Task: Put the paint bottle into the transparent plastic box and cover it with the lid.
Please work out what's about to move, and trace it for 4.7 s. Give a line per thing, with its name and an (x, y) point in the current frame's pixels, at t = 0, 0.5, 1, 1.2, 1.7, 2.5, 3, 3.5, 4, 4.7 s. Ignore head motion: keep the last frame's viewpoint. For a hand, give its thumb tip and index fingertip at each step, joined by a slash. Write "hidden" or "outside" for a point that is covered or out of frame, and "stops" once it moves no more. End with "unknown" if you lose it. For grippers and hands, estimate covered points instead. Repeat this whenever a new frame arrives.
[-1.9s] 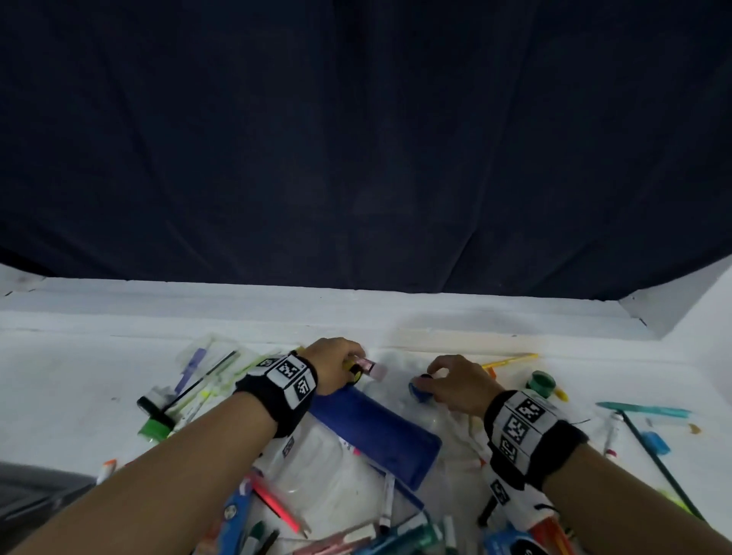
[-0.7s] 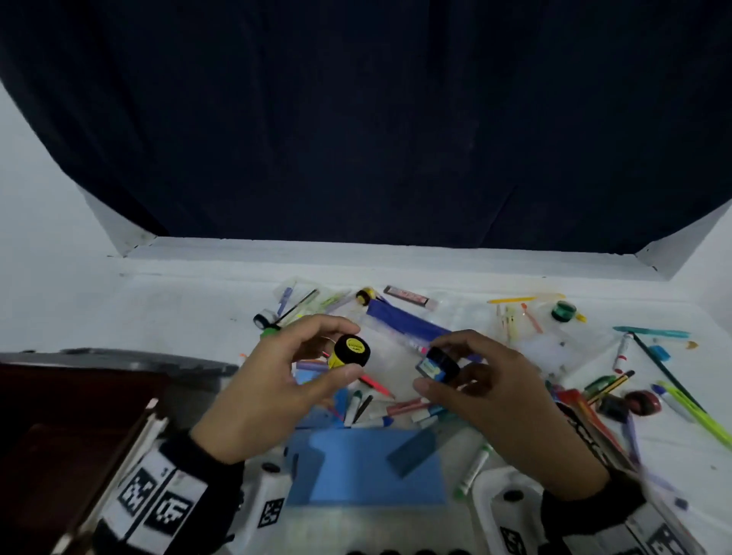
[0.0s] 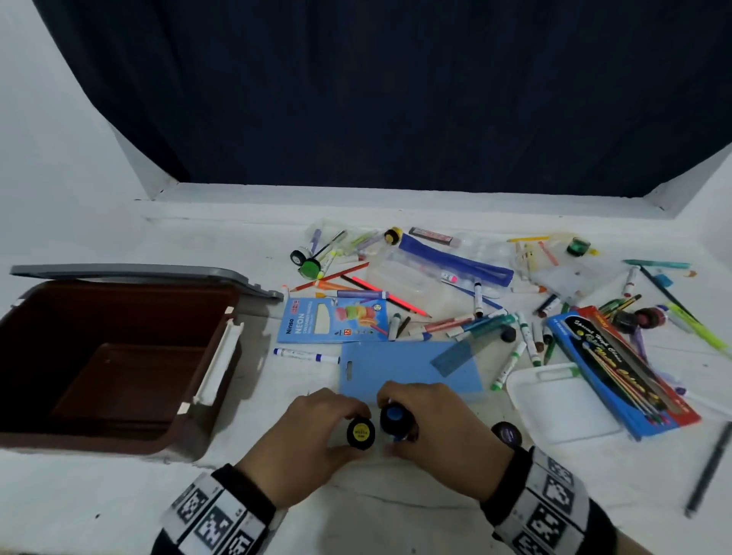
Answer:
lemon yellow paint bottle: (360, 433) (357, 451) (356, 443) (356, 444) hidden hidden hidden hidden (358, 445) (358, 445)
blue paint bottle: (396, 419) (389, 449) stops
black paint bottle: (624, 322) (624, 322) (624, 322) (624, 322) (624, 322) (624, 322) (625, 319) (652, 293) (633, 297) (484, 422)
red paint bottle: (650, 317) (650, 317) (650, 317) (650, 317) (650, 317) (650, 317) (653, 316) (693, 285) (713, 299) (522, 409)
left hand: (370, 448)/(376, 416) (369, 467)/(367, 435) (365, 446)/(373, 417) (367, 450)/(374, 420) (413, 436)/(411, 406) (695, 311)/(678, 302) (632, 320)/(622, 309) (661, 301)/(645, 288) (641, 303)/(630, 283) (490, 447)/(494, 409)
right hand: (383, 451)/(390, 415) (379, 473)/(379, 433) (382, 462)/(382, 437) (380, 464)/(377, 437) (428, 410)/(421, 389) (728, 318)/(725, 307) (657, 310)/(645, 308) (688, 296)/(693, 287) (708, 313)/(713, 292) (519, 429)/(519, 406)

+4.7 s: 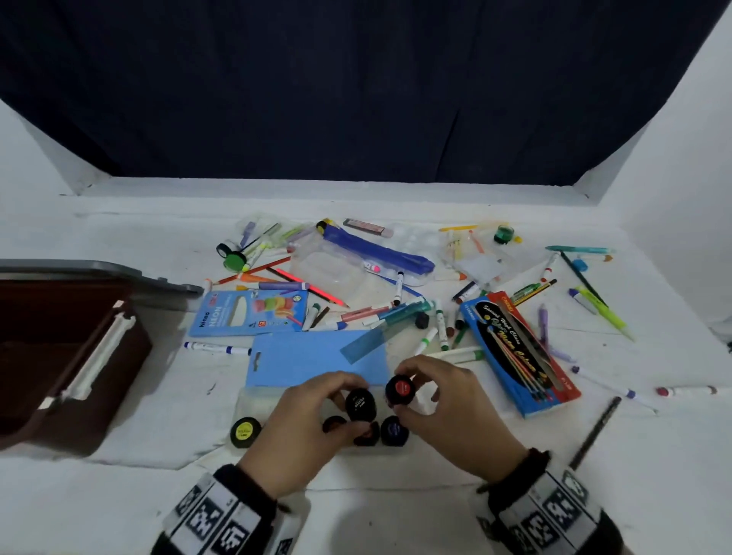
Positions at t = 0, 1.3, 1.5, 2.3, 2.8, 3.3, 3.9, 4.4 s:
red paint bottle: (400, 390) (391, 400) stops
light green paint bottle: (234, 261) (234, 261) (234, 261) (237, 258) (239, 256) (240, 257) (266, 224) (316, 373)
golden yellow paint bottle: (324, 227) (324, 227) (324, 227) (324, 227) (324, 227) (326, 221) (352, 202) (364, 355)
left hand: (366, 427)/(370, 391) (363, 401)/(371, 382) (359, 408)/(366, 385) (262, 252)/(263, 246) (240, 255)/(235, 246) (240, 263)/(242, 247) (276, 247)/(265, 217) (323, 397)/(327, 361)
right hand: (396, 409)/(397, 387) (391, 408)/(386, 393) (391, 408)/(386, 391) (374, 241)/(376, 233) (334, 214)/(328, 207) (328, 224)/(326, 219) (349, 216)/(352, 196) (366, 371)/(364, 350)

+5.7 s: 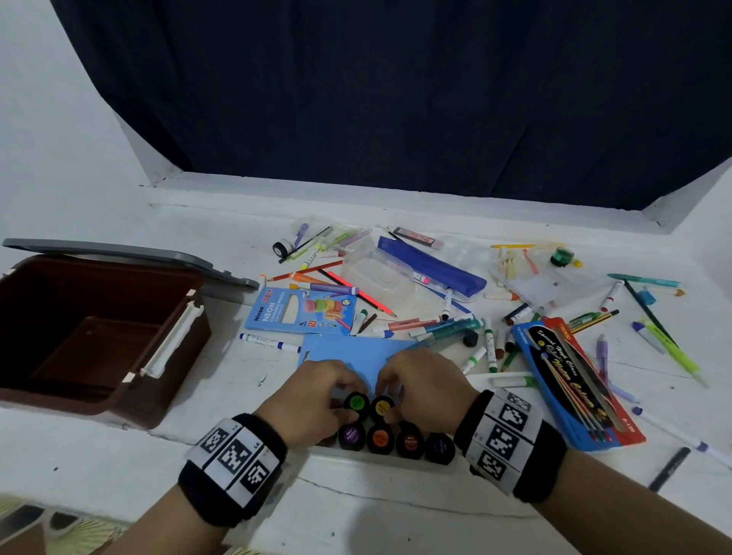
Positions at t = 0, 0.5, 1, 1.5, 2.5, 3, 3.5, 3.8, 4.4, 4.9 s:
white paint bottle: (281, 248) (281, 248) (281, 248) (288, 255) (310, 278) (317, 399) (327, 403) (328, 403) hidden hidden
left hand: (355, 411)/(370, 391) (353, 412)/(367, 392) (346, 308)/(351, 297) (304, 241)/(287, 228) (326, 286)/(324, 266) (327, 416)/(337, 388) (322, 402)/(345, 395) (333, 392)/(344, 393) (465, 358)/(464, 350) (505, 310)/(496, 310)
right hand: (380, 413)/(375, 391) (380, 418)/(381, 396) (385, 307)/(384, 297) (376, 263)/(377, 252) (381, 302)/(376, 290) (385, 415)/(380, 392) (384, 418)/(379, 398) (387, 415)/(382, 391) (573, 307)/(570, 301) (576, 259)/(569, 240)

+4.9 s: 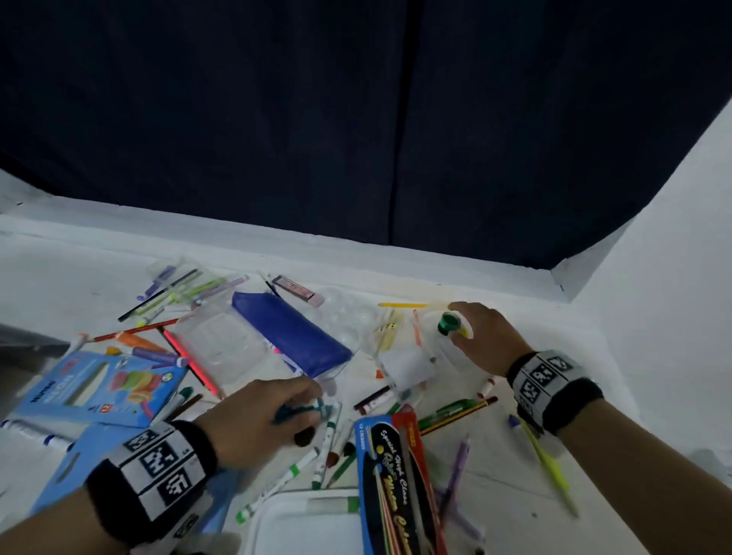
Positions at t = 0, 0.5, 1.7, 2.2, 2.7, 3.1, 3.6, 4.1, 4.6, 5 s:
black paint bottle: outside outside outside outside outside outside (102, 548) outside outside outside
red paint bottle: outside outside outside outside outside outside (154, 539) outside outside outside
light green paint bottle: outside outside outside outside outside outside (55, 520) outside outside outside
golden yellow paint bottle: outside outside outside outside outside outside (51, 549) outside outside outside
white paint bottle: hidden hidden (39, 548) (39, 548) (39, 548) (39, 551) (40, 505) outside outside outside
dark green paint bottle: (450, 324) (442, 317) outside outside outside outside outside outside outside outside
transparent plastic paint box with hinged lid: outside outside outside outside outside outside (125, 517) outside outside outside
left hand: (320, 414)/(319, 408) (308, 406)/(311, 403) outside outside outside outside/(20, 511) outside/(46, 480) outside outside outside/(20, 476)
right hand: (452, 332)/(451, 307) (439, 319)/(434, 306) (2, 553)/(24, 522) outside outside/(3, 498) outside/(175, 531) outside/(195, 494) outside outside/(204, 519) (140, 549)/(208, 494)

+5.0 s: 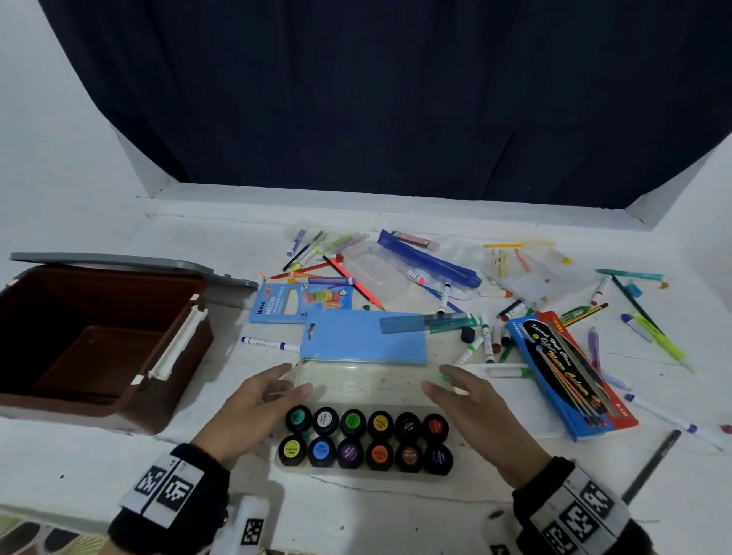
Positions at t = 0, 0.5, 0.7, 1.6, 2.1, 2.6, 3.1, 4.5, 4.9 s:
lemon yellow paint bottle: (292, 450) (292, 450) (292, 450) (292, 450) (292, 450) (292, 450) (292, 450) (264, 375) (208, 307)
blue paint bottle: (321, 451) (321, 451) (321, 451) (321, 451) (321, 451) (321, 451) (321, 451) (292, 377) (241, 313)
light green paint bottle: (352, 422) (352, 422) (352, 422) (352, 422) (352, 422) (352, 422) (352, 422) (327, 360) (296, 299)
golden yellow paint bottle: (381, 425) (381, 425) (381, 425) (381, 425) (381, 425) (381, 425) (381, 425) (350, 361) (318, 305)
white paint bottle: (325, 420) (325, 420) (325, 420) (325, 420) (325, 420) (325, 420) (325, 420) (296, 354) (252, 286)
dark green paint bottle: (299, 418) (299, 418) (299, 418) (299, 418) (299, 418) (299, 418) (299, 418) (272, 352) (224, 280)
transparent plastic paint box with hinged lid: (365, 439) (365, 439) (365, 440) (365, 441) (365, 443) (365, 442) (357, 414) (336, 383) (303, 322)
left hand: (309, 383)/(295, 359) (306, 382)/(303, 378) (305, 384)/(301, 378) (287, 429)/(289, 432) (295, 442)/(294, 418) (283, 437)/(284, 415) (276, 413)/(275, 413) (276, 386)/(282, 360) (186, 324)/(191, 304)
right hand: (423, 380)/(436, 360) (428, 378)/(436, 363) (427, 381)/(430, 369) (449, 419)/(462, 413) (432, 441)/(445, 414) (431, 436)/(448, 427) (421, 412)/(442, 411) (367, 418)/(365, 369) (330, 370)/(335, 298)

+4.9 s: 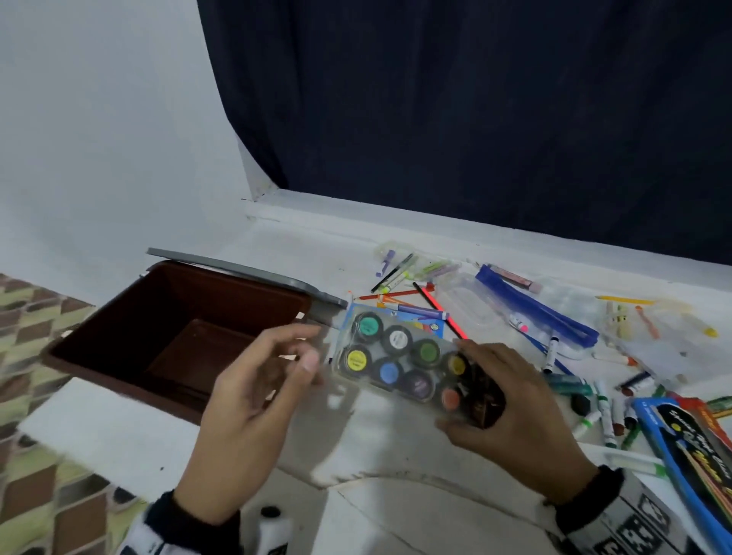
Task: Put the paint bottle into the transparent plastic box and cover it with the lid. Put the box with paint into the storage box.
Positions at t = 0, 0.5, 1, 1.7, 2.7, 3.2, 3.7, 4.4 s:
lemon yellow paint bottle: (357, 360) (18, 297) (37, 321) hidden hidden (152, 372) hidden hidden
blue paint bottle: (389, 372) (38, 303) (52, 321) (119, 324) (150, 353) (173, 376) hidden hidden
light green paint bottle: (428, 352) (172, 292) (157, 314) (202, 323) (220, 331) (220, 331) hidden hidden
golden yellow paint bottle: (455, 365) (194, 300) (173, 313) hidden (239, 335) (239, 335) hidden hidden
white paint bottle: (398, 340) (79, 276) (76, 304) (135, 309) (165, 336) (189, 357) hidden hidden
dark green paint bottle: (368, 327) (54, 270) (61, 305) (116, 304) (145, 331) (168, 353) hidden hidden
transparent plastic paint box with hinged lid: (416, 368) (201, 316) (180, 331) (199, 335) (212, 346) (212, 346) hidden hidden
left hand: (316, 362)/(320, 339) (81, 298)/(101, 283) (111, 298)/(130, 287) (118, 309)/(144, 298) (145, 318)/(145, 327) (331, 423)/(336, 413) (501, 380)/(498, 382) (689, 369)/(684, 350)
right hand: (441, 429)/(451, 346) (237, 366)/(263, 288) (189, 360)/(218, 324) (226, 370)/(232, 325) (244, 330)/(247, 326) (481, 455)/(481, 451) (654, 440)/(645, 425) (720, 479)/(708, 418)

